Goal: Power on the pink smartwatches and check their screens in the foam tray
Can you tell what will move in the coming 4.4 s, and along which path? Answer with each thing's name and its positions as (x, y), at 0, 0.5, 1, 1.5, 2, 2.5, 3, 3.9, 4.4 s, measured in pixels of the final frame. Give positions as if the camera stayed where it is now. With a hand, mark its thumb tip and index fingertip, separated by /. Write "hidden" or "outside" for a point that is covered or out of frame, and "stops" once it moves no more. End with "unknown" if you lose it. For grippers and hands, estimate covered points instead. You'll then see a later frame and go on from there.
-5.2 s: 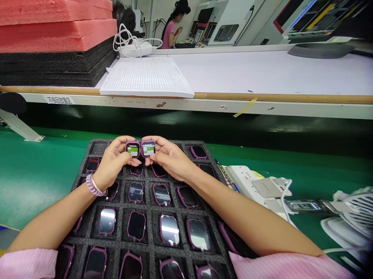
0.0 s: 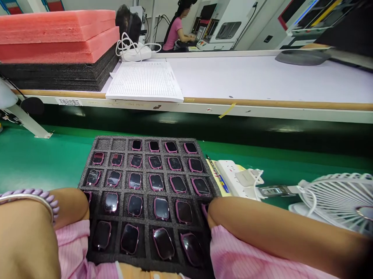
pink smartwatch: hidden hidden (138, 138) (139, 131) (144, 134) (145, 128) (146, 94) (141, 93) (142, 89)
pink smartwatch: hidden hidden (277, 185) (159, 135) (160, 136) (161, 131) (176, 99) (171, 96) (171, 96)

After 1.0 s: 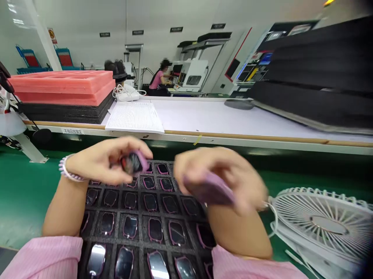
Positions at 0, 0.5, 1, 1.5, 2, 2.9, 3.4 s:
pink smartwatch: (135, 163) (135, 157) (138, 159) (139, 155) (139, 132) (135, 129) (136, 128)
pink smartwatch: (210, 190) (150, 160) (151, 161) (151, 157) (159, 136) (156, 133) (156, 133)
left hand: (141, 174)/(145, 148) (143, 166)/(136, 147) (141, 166)/(138, 148) (140, 159)/(139, 143) (137, 133)/(140, 117) (140, 139)/(137, 115) (147, 137)/(138, 115)
right hand: (219, 189)/(170, 158) (150, 170)/(145, 154) (149, 170)/(146, 154) (146, 161)/(146, 150) (162, 123)/(152, 125) (154, 144)/(153, 124) (154, 144)/(152, 124)

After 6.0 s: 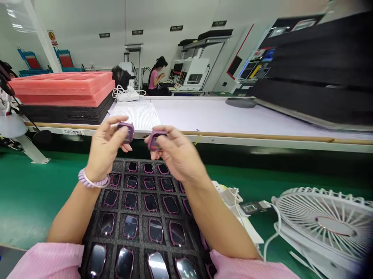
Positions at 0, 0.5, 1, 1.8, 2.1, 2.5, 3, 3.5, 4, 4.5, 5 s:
pink smartwatch: (125, 133) (101, 160) hidden hidden hidden (104, 163) stops
pink smartwatch: (157, 140) (120, 164) (119, 165) (118, 167) hidden hidden hidden hidden hidden hidden hidden
pink smartwatch: (133, 167) (133, 167) (133, 167) (118, 155) (133, 157) (129, 165) stops
pink smartwatch: (148, 167) (148, 167) (147, 166) (146, 163) (148, 163) (139, 166) (141, 167) stops
left hand: (130, 127)/(126, 117) (106, 165)/(105, 153) (120, 163)/(119, 159) (121, 156)/(119, 156) (141, 156)/(136, 155) (134, 168)/(134, 162) stops
right hand: (158, 139)/(154, 133) (120, 169)/(116, 157) (131, 159)/(131, 155) (143, 164)/(142, 162) (147, 159)/(144, 154) (143, 170)/(138, 159) (145, 172)/(138, 161) (146, 171)/(139, 160) stops

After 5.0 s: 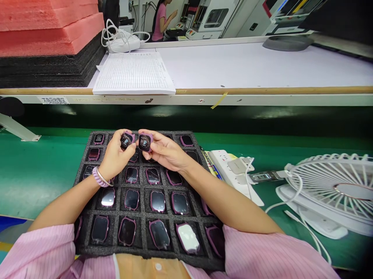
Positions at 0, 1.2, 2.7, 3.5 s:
pink smartwatch: (126, 140) (128, 140) (135, 141) (136, 143)
pink smartwatch: (145, 142) (145, 140) (150, 141) (152, 140)
left hand: (133, 144)/(131, 134) (138, 144)/(132, 132) (141, 146)/(134, 136) (138, 143)/(136, 136)

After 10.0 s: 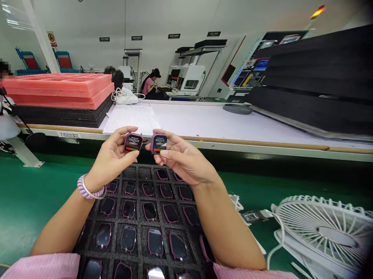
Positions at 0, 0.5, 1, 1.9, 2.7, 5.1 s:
pink smartwatch: (133, 142) (141, 145) (141, 141) (139, 107) (133, 142) (111, 141)
pink smartwatch: (159, 143) (159, 144) (158, 140) (163, 112) (156, 144) (198, 157)
left hand: (141, 153)/(137, 130) (143, 151)/(143, 133) (141, 146)/(143, 129) (143, 123)/(141, 93) (142, 154)/(135, 130) (107, 144)/(112, 132)
right hand: (157, 153)/(152, 131) (155, 151)/(153, 136) (154, 146)/(153, 132) (161, 126)/(160, 99) (157, 157)/(152, 132) (207, 153)/(185, 147)

